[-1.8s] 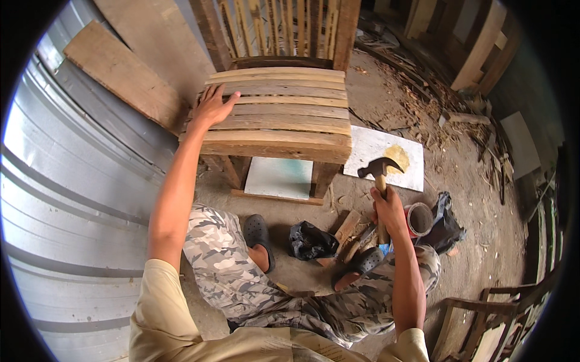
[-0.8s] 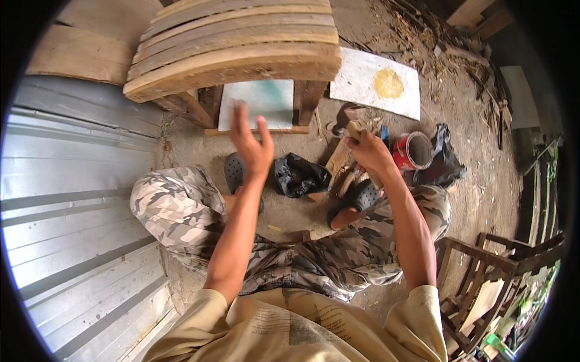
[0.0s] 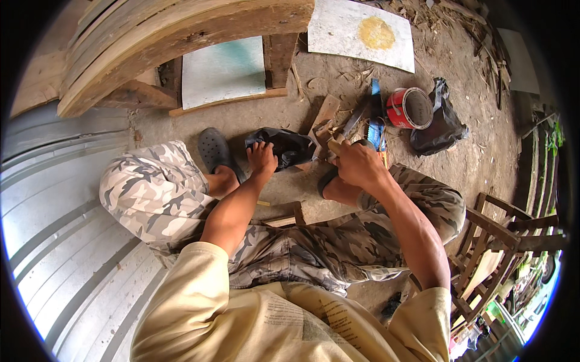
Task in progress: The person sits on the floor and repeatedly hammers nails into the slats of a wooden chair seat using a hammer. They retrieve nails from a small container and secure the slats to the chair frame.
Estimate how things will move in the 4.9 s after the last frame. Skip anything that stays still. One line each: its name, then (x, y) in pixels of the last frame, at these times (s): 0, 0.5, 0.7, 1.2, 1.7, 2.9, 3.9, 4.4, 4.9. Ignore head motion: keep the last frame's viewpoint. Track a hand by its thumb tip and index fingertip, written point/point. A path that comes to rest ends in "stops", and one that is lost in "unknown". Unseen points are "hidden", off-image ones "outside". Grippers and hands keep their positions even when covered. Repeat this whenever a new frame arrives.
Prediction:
claw hammer with wooden handle: (335, 148) (335, 149) (334, 147) (332, 143) (327, 132) (235, 58) outside stops
small metal nail: hidden hidden hidden hidden (276, 140) hidden (85, 20) (94, 17) (93, 16)
left hand: (275, 157)/(271, 145) (282, 143)/(280, 142) (280, 144)/(278, 143) (283, 142)/(278, 137) (279, 132)/(280, 135) (42, 89)/(48, 86) (87, 15)/(88, 16) (94, 15)/(95, 15) (93, 14)/(95, 13)
right hand: (339, 163)/(345, 153) (340, 163)/(339, 149) (337, 163)/(341, 149) (334, 156)/(341, 142) (329, 147)/(340, 139) (218, 99)/(252, 63) outside outside outside

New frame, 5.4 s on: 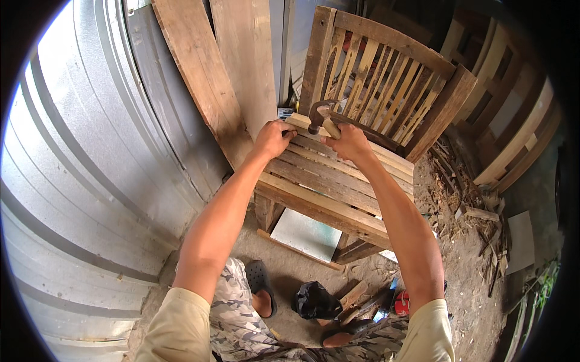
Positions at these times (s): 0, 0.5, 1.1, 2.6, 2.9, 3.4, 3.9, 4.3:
claw hammer with wooden handle: (331, 128) (319, 116) (323, 109) (328, 133) (336, 141) (310, 97) (308, 128) (318, 130)
left hand: (295, 133)/(294, 129) (295, 134)/(293, 131) (294, 135)/(293, 132) (292, 134)/(290, 129) (286, 126)/(280, 126) (290, 129)/(275, 134) stops
right hand: (322, 140)/(337, 135) (313, 133)/(326, 124) (323, 128)/(327, 116) (325, 148)/(329, 146) (330, 150)/(335, 151) (307, 110)/(320, 105) (310, 126)/(321, 117) (312, 135)/(324, 134)

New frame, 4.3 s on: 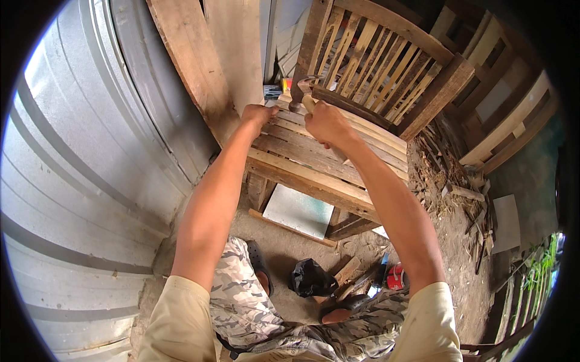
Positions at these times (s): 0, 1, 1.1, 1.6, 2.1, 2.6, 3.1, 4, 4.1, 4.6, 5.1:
claw hammer with wooden handle: (311, 107) (323, 88) (314, 103) (319, 109) (383, 248) (348, 281) (346, 284) stops
left hand: (279, 107)/(266, 109) (276, 105)/(267, 114) (278, 106)/(268, 115) (278, 106)/(262, 115) (314, 138)/(313, 111) (357, 142)/(353, 126) unknown
right hand: (306, 112)/(317, 110) (313, 103)/(323, 105) (312, 112)/(322, 111) (321, 123)/(323, 126) (380, 264)/(378, 261) (353, 292)/(353, 289) (352, 297)/(349, 290) (351, 297)/(345, 290) stops

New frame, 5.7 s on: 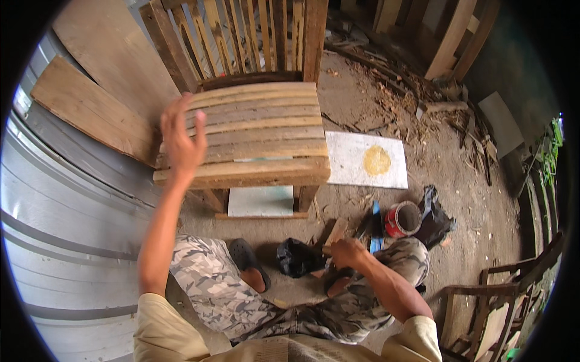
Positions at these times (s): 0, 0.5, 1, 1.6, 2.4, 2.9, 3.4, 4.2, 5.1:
claw hammer with wooden handle: (327, 250) (339, 253) (341, 269) (349, 273) (347, 271) (339, 258) (356, 205) (350, 219) (346, 223)
small metal nail: hidden hidden hidden hidden hidden (305, 247) (306, 204) (304, 95) (306, 95)
left hand: (205, 119)/(193, 104) (292, 243)/(293, 241) (292, 258)/(292, 255) (299, 252)/(296, 250) (300, 247)/(302, 247) (307, 242)/(307, 244) (303, 170)/(306, 171) (306, 97)/(305, 95) (307, 98)/(305, 95)
right hand: (339, 263)/(334, 256) (348, 264)/(347, 261) (352, 279)/(346, 274) (355, 282)/(357, 277) (350, 278)/(351, 277) (349, 270)/(345, 262) (351, 216)/(361, 213) (347, 228)/(357, 223) (343, 231)/(352, 226)

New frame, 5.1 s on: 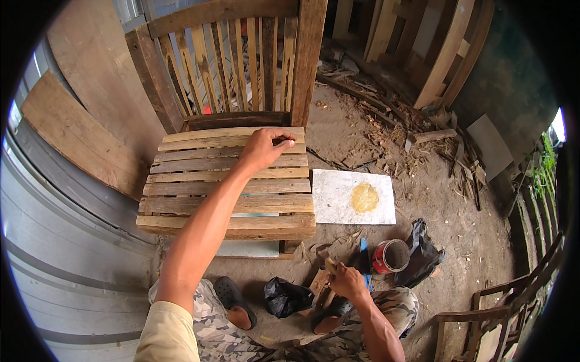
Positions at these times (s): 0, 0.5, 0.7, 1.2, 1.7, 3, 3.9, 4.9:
claw hammer with wooden handle: (332, 268) (332, 269) (332, 268) (361, 211) (318, 137) (315, 133) (305, 109) (325, 117)
left hand: (293, 144)/(292, 139) (293, 143)/(290, 141) (292, 144)/(290, 142) (294, 144)/(289, 141) (297, 145)/(293, 139) (295, 146)/(293, 141) (282, 140)/(269, 121) (278, 139)/(268, 119)
right hand: (329, 276)/(339, 270) (330, 277)/(341, 271) (331, 276)/(341, 271) (352, 221)/(364, 216) (313, 148)/(326, 149) (313, 146)/(325, 143) (303, 125)/(316, 121) (313, 139)/(325, 139)

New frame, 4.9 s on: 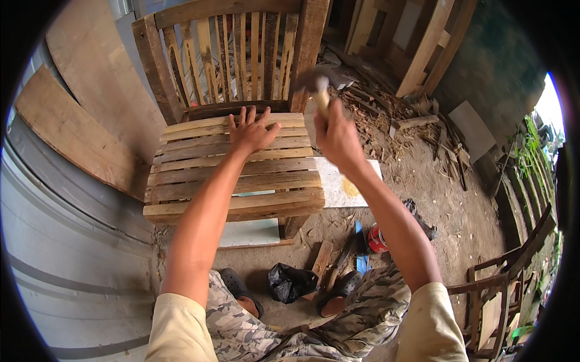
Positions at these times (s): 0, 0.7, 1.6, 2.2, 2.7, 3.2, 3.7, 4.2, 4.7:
claw hammer with wooden handle: (323, 101) (316, 103) (346, 228) (328, 271) (332, 276) (334, 279) (329, 278) (322, 272) (323, 269)
left hand: (275, 126)/(263, 108) (274, 126)/(261, 108) (255, 175)/(241, 154) (285, 280)/(282, 276) (287, 285)/(285, 283) (285, 283)/(282, 281) (286, 281)/(283, 278) (285, 277)/(286, 277) (283, 272)/(282, 273)
right hand: (313, 121)/(323, 122) (317, 113)/(326, 116) (341, 236)/(349, 236) (338, 280)/(337, 278) (340, 284)/(334, 279) (340, 289)/(336, 282) (337, 288)/(332, 282) (332, 281)/(327, 278) (334, 279)/(331, 277)

